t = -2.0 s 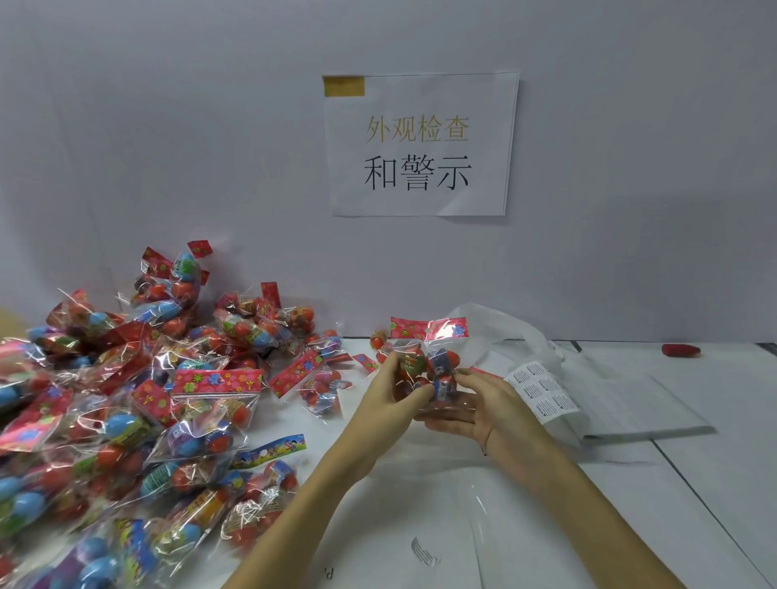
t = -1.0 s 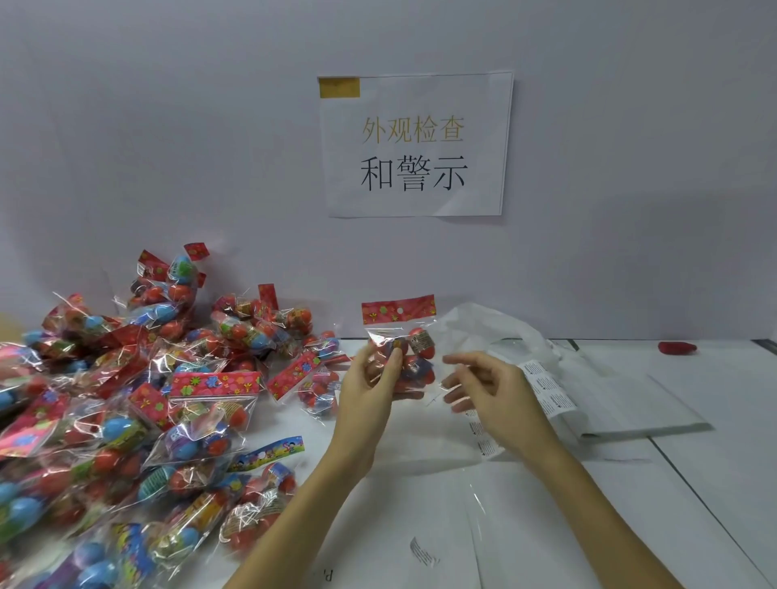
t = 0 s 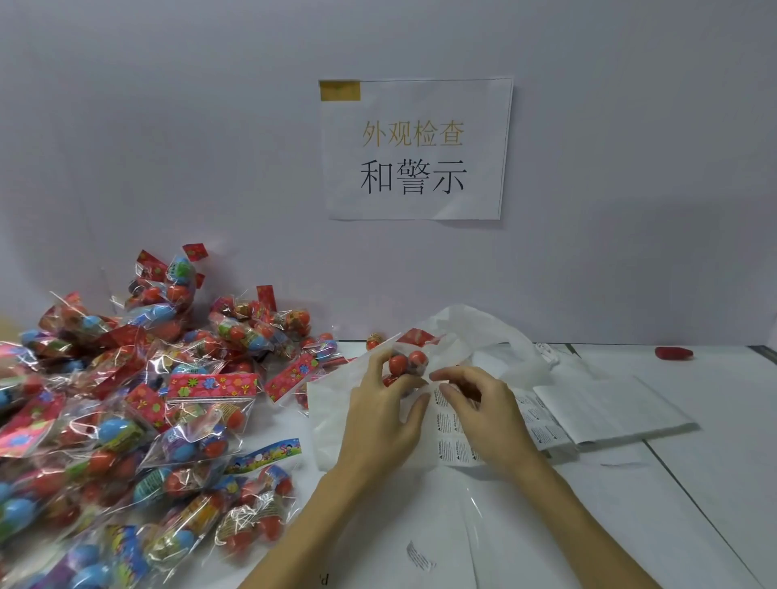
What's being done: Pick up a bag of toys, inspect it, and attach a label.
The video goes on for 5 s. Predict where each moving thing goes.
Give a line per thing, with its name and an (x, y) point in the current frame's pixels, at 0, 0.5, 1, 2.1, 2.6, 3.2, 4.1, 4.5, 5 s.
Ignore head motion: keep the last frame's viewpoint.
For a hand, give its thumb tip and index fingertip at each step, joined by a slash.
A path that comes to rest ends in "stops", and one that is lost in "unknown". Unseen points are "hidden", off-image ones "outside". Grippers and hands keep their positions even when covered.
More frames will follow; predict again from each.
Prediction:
clear bag of toy eggs with red header: (406, 363) (405, 359) (402, 362) (403, 363) (398, 361) (385, 353) (401, 346) (404, 348) (411, 354)
white label sheet with trailing backing paper: (483, 423) (475, 425) (474, 430) (473, 434) (471, 434) (464, 428) stops
small white printed label: hidden (435, 395) (433, 401) (432, 403) (432, 399) (445, 361) (430, 373) (431, 374) (434, 378)
left hand: (429, 393)/(425, 384) (410, 388)/(415, 393) (405, 386)/(406, 396) (407, 386)/(410, 399) (403, 383)/(406, 395) (404, 385)/(402, 379) (408, 367)/(422, 341) (426, 368)/(422, 337) (432, 372)/(430, 345)
right hand: (444, 385)/(432, 380) (433, 396)/(428, 388) (429, 402)/(426, 394) (428, 405)/(425, 400) (426, 405)/(422, 399) (441, 376)/(442, 373) (440, 371)/(458, 334) (437, 372)/(450, 346) (439, 363)/(430, 375)

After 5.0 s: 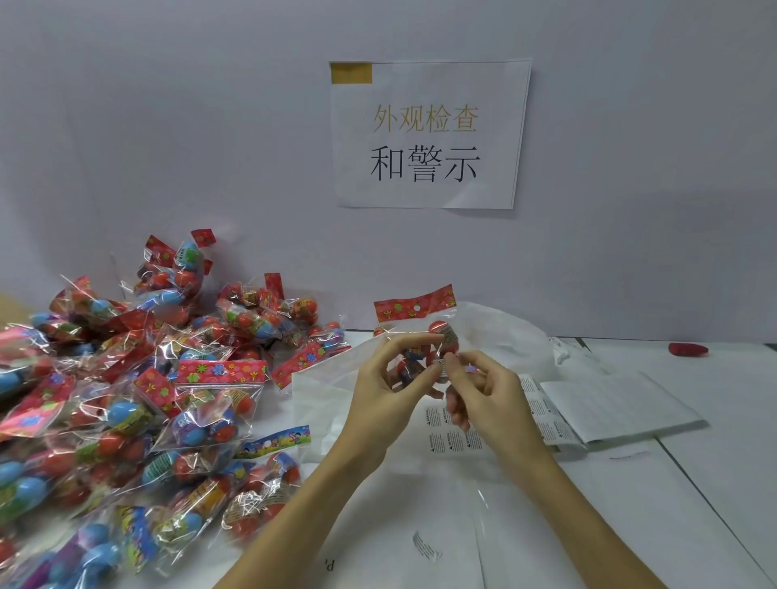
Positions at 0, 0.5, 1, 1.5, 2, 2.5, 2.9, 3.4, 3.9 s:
clear bag of toy eggs with red header: (420, 344) (410, 366) (448, 364) (442, 357) (442, 345) (772, 186) hidden hidden hidden
clear bag of toy eggs with red header: (305, 370) (305, 370) (305, 370) (305, 370) (305, 370) (305, 370) (325, 341) (350, 307) (449, 363)
small white printed label: (443, 369) (442, 378) (430, 398) (433, 385) hidden hidden hidden hidden hidden
left hand: (441, 363)/(440, 335) (391, 337)/(385, 330) (428, 352)/(426, 339) (409, 348)/(420, 347) (411, 339)/(406, 329) (363, 335)/(362, 325) (331, 348)/(315, 367) (351, 326)/(320, 298) (442, 372)/(400, 316)
right hand: (449, 354)/(439, 366) (449, 363)/(443, 381) (487, 330)/(457, 338) (480, 341)/(491, 332) (463, 363)/(451, 354) (630, 298)/(609, 269) (545, 323)/(519, 314) (496, 339)/(468, 341) (471, 343)/(445, 336)

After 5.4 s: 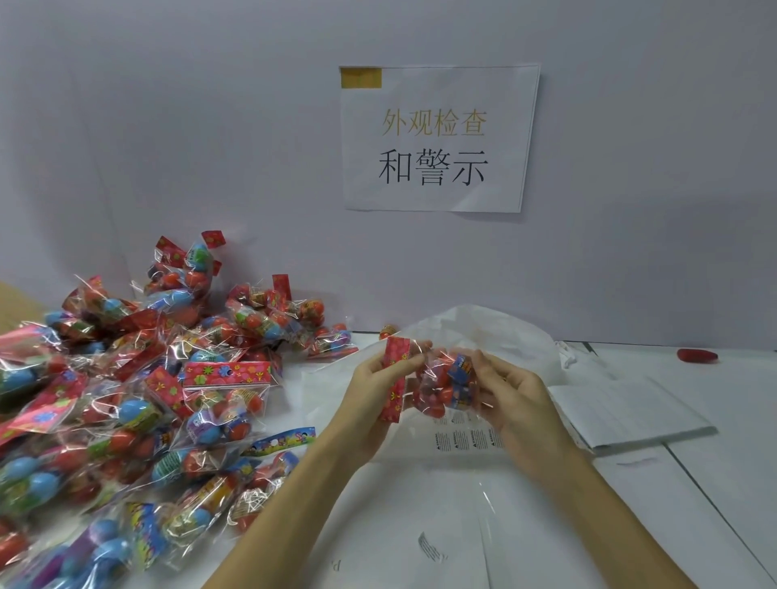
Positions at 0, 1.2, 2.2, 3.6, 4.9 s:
clear bag of toy eggs with red header: (433, 381) (433, 381) (435, 354) (452, 354) (386, 342)
left hand: (424, 353)/(432, 346) (393, 344)/(398, 359) (400, 338)/(392, 327) (454, 373)/(458, 364) (420, 396)/(419, 354)
right hand: (472, 353)/(449, 352) (452, 360)/(436, 361) (462, 372)/(454, 331) (470, 348)/(436, 363) (438, 424)/(428, 393)

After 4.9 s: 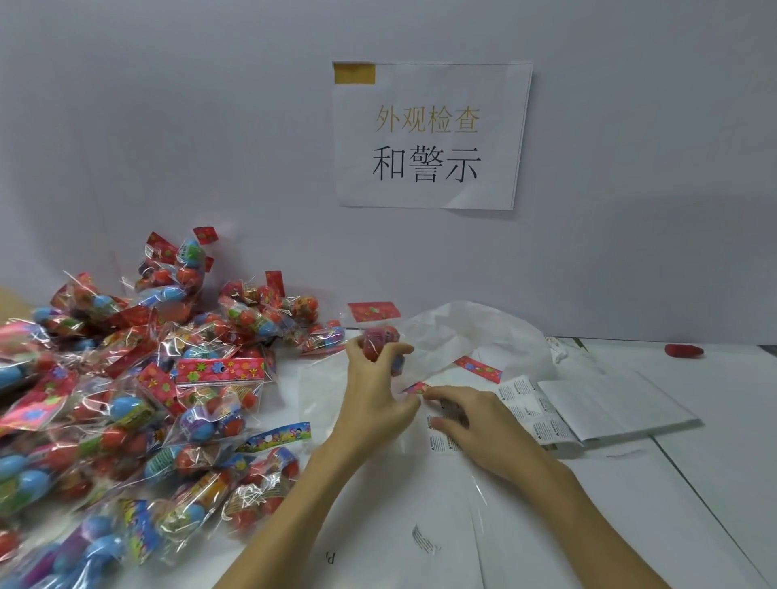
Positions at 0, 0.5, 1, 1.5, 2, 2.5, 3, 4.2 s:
clear bag of toy eggs with red header: (380, 338) (393, 352) (394, 351) (393, 350) (390, 349) (368, 347) (406, 344) (413, 348)
small white printed label: hidden hidden (431, 406) (431, 405) (433, 402) (433, 387) (449, 356) (439, 364)
left hand: (414, 392)/(412, 350) (428, 426)/(418, 393) (421, 398)/(417, 396) (423, 401)/(416, 396) (422, 406)/(417, 396) (426, 390)/(414, 371) (431, 363)/(416, 319) (424, 358)/(428, 342)
right hand: (432, 419)/(421, 388) (431, 419)/(428, 391) (438, 401)/(430, 394) (435, 403)/(427, 393) (437, 399)/(433, 390) (441, 385)/(439, 384) (461, 355)/(462, 330) (448, 360)/(456, 342)

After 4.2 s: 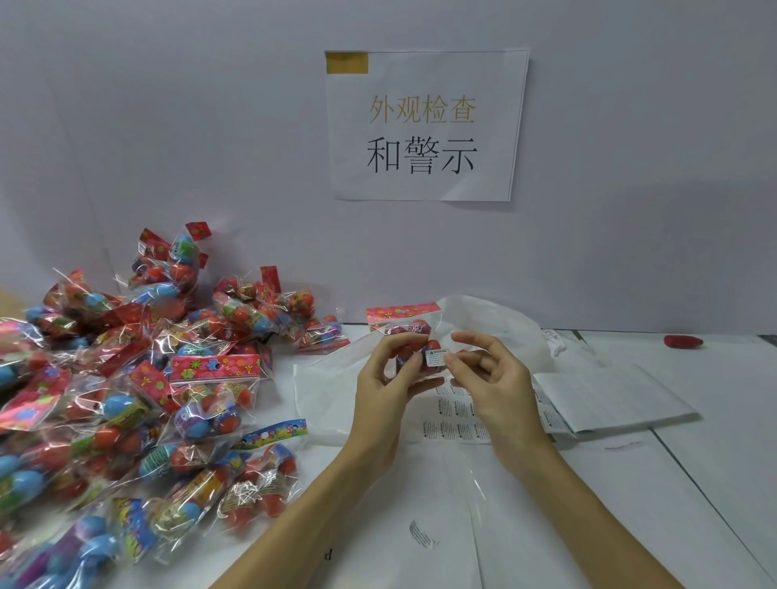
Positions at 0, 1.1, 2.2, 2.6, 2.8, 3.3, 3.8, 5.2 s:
clear bag of toy eggs with red header: (409, 342) (410, 341) (426, 350) (455, 366) (456, 370) (446, 347) (428, 348) hidden
small white printed label: (436, 358) (436, 355) (447, 357) (443, 383) (442, 397) (452, 365) (446, 361) hidden
left hand: (421, 353)/(424, 336) (419, 348)/(429, 336) (440, 358)/(399, 319) (448, 363)/(449, 369) (414, 340)/(448, 352) (414, 341)/(427, 340) (398, 336)/(386, 332) (370, 339)/(359, 315)
right hand: (445, 354)/(453, 336) (448, 356)/(452, 339) (459, 339)/(436, 353) (469, 335)/(454, 344) (470, 336)/(462, 337) (457, 351)/(456, 351) (450, 348)/(444, 339) (526, 331)/(499, 324)

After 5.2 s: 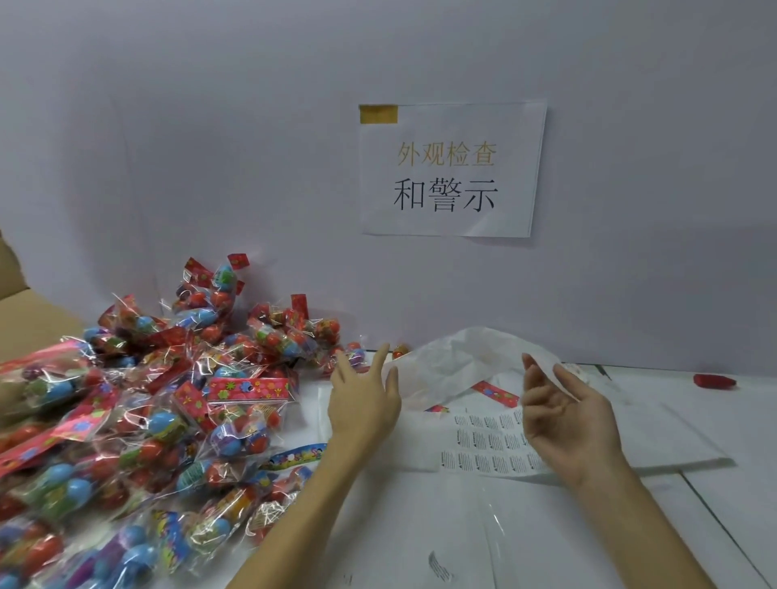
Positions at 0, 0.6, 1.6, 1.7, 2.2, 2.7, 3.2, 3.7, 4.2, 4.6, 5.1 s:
clear bag of red and blue toy eggs: (348, 361) (409, 339) (452, 415) (449, 415) (446, 408) (457, 437) (441, 413) (450, 417) (449, 398) (459, 406) (454, 416)
left hand: (392, 368)/(382, 343) (419, 359)/(421, 350) (428, 384)/(422, 394) (427, 384)/(420, 394) (421, 378)/(412, 392) (433, 385)/(434, 398) (406, 367)/(414, 382) (420, 373)/(424, 375) (422, 386)/(413, 367) (437, 403)/(424, 360) (414, 373)/(421, 386)
right hand: (546, 365)/(518, 358) (508, 374)/(476, 377) (481, 380)/(470, 390) (481, 383)/(469, 396) (481, 377)/(462, 374) (466, 382)/(443, 395) (456, 391)/(446, 399) (472, 387)/(487, 429) (454, 409)/(439, 381) (480, 379)/(480, 372) (468, 386)/(456, 390)

